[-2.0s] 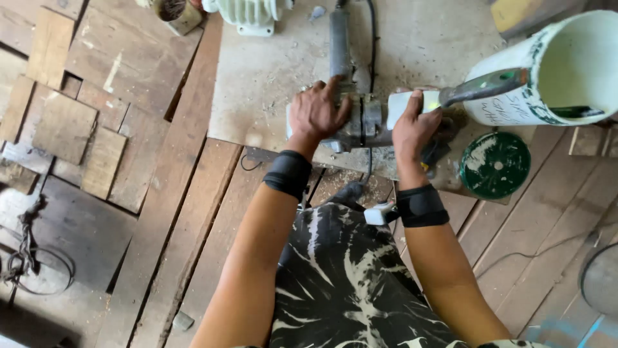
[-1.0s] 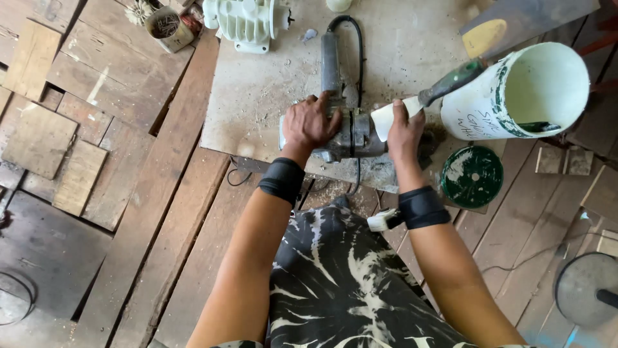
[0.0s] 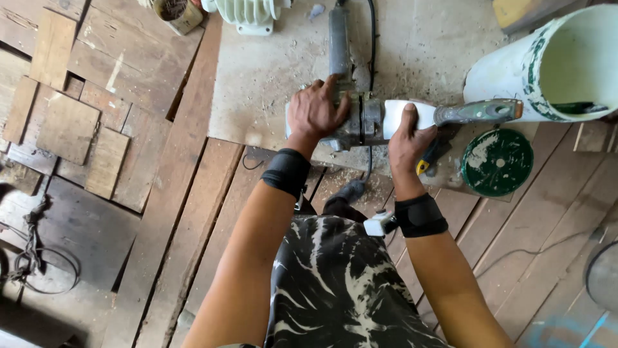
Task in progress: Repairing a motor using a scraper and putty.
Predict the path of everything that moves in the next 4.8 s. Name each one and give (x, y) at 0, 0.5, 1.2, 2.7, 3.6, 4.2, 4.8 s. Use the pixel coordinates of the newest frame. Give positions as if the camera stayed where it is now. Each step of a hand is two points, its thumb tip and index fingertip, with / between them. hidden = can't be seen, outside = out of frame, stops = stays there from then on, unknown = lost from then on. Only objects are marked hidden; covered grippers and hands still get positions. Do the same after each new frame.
putty scraper with green-grey handle: (446, 115) (448, 121) (456, 107) (440, 114) (468, 117) (460, 117) (466, 102)
left hand: (346, 93)/(337, 74) (348, 97)/(335, 78) (347, 102)/(332, 79) (346, 99)/(333, 86) stops
right hand: (410, 106)/(409, 111) (414, 107)/(416, 108) (415, 105)/(423, 110) (402, 106)/(409, 103) (428, 109)/(442, 109) (423, 113)/(432, 114) (426, 100)/(433, 99)

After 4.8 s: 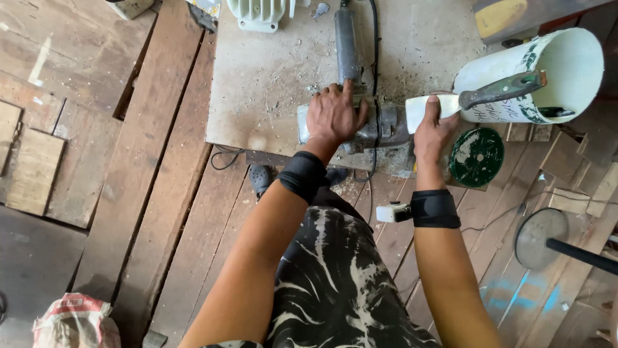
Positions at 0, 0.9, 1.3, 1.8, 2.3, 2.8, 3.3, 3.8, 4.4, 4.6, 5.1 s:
putty scraper with green-grey handle: (469, 100) (464, 103) (465, 97) (454, 77) (456, 87) (457, 104) (456, 121) (452, 157) (422, 170) (419, 172) (417, 176)
right hand: (434, 98)/(437, 97) (431, 99)/(438, 96) (430, 94)/(432, 94) (418, 87)/(423, 84) (422, 94)/(428, 91) (427, 103)/(439, 103) (430, 113)/(432, 112) (423, 137)/(418, 135) (407, 146)/(399, 142) (406, 146)/(398, 143) (396, 154)/(392, 151)

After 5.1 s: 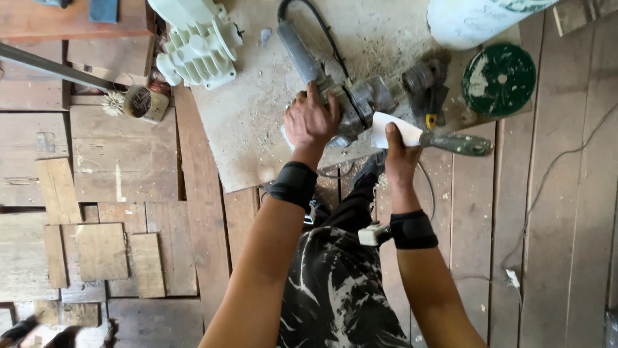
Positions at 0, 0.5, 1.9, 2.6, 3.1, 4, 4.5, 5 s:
putty scraper with green-grey handle: (428, 139) (420, 126) (393, 128) (394, 108) (384, 114) (390, 110) (417, 62) (424, 63)
left hand: (329, 90)/(313, 85) (328, 87)/(310, 79) (315, 84)/(299, 80) (319, 81)/(301, 79) (318, 80)/(298, 75) (314, 82)/(298, 77) stops
right hand: (392, 127)/(392, 125) (380, 122)/(378, 115) (362, 123)/(363, 119) (369, 116)/(369, 115) (369, 121)/(369, 119) (366, 117)/(367, 115) (381, 98)/(386, 91) (387, 94)/(392, 85)

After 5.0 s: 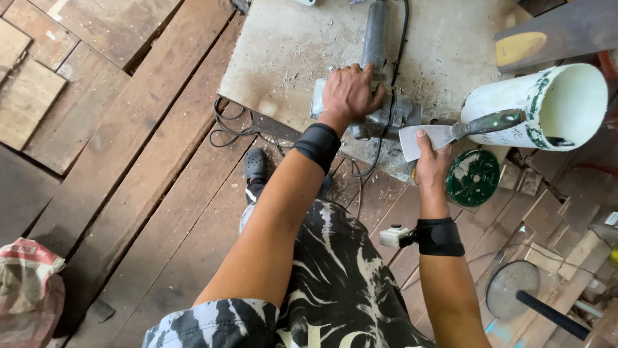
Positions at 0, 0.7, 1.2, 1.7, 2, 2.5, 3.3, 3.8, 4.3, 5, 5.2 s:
putty scraper with green-grey handle: (460, 130) (463, 131) (447, 145) (453, 151) (464, 152) (468, 122) (454, 144) (451, 143) (453, 126) (457, 95) (451, 89)
left hand: (382, 83)/(367, 66) (380, 84)/(364, 69) (380, 83)/(364, 69) (381, 83)/(366, 70) (383, 87)/(368, 71) (383, 89)/(366, 75) (379, 93)/(362, 79) stops
right hand: (419, 132)/(423, 130) (421, 132)/(423, 131) (414, 138)/(416, 139) (418, 138)/(417, 137) (431, 135)/(431, 135) (427, 114)/(428, 117) (413, 141)/(425, 143) (417, 134)/(420, 135) (418, 130)/(422, 130) (423, 109)/(424, 113) (419, 107)/(421, 111)

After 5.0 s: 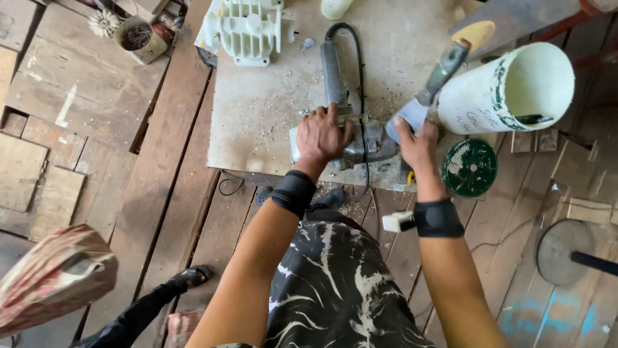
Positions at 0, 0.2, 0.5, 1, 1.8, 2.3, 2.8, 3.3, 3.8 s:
putty scraper with green-grey handle: (425, 97) (419, 92) (417, 95) (416, 88) (442, 97) (427, 108) (472, 130) (437, 125) (424, 106)
right hand: (396, 119)/(400, 121) (393, 117)/(397, 119) (390, 116)/(394, 117) (393, 109)/(397, 109) (407, 111)/(409, 115) (402, 117)/(403, 119) (443, 121)/(441, 120) (425, 125)/(412, 129) (409, 112)/(402, 122)

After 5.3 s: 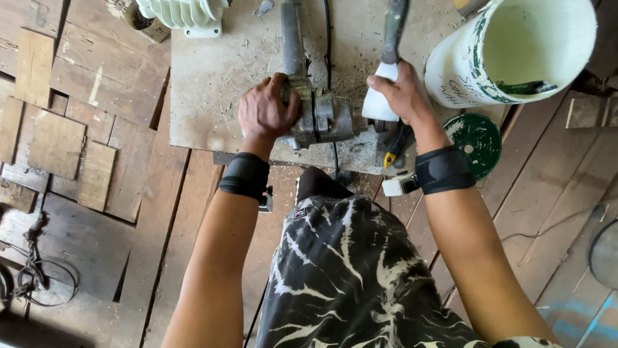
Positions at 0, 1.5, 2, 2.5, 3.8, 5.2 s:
putty scraper with green-grey handle: (390, 56) (402, 65) (403, 63) (403, 65) (387, 82) (404, 83)
right hand: (372, 78)/(381, 77) (379, 80)/(398, 64) (379, 76)/(394, 67) (379, 80)/(396, 67) (370, 96)/(376, 94) (379, 96)/(383, 96)

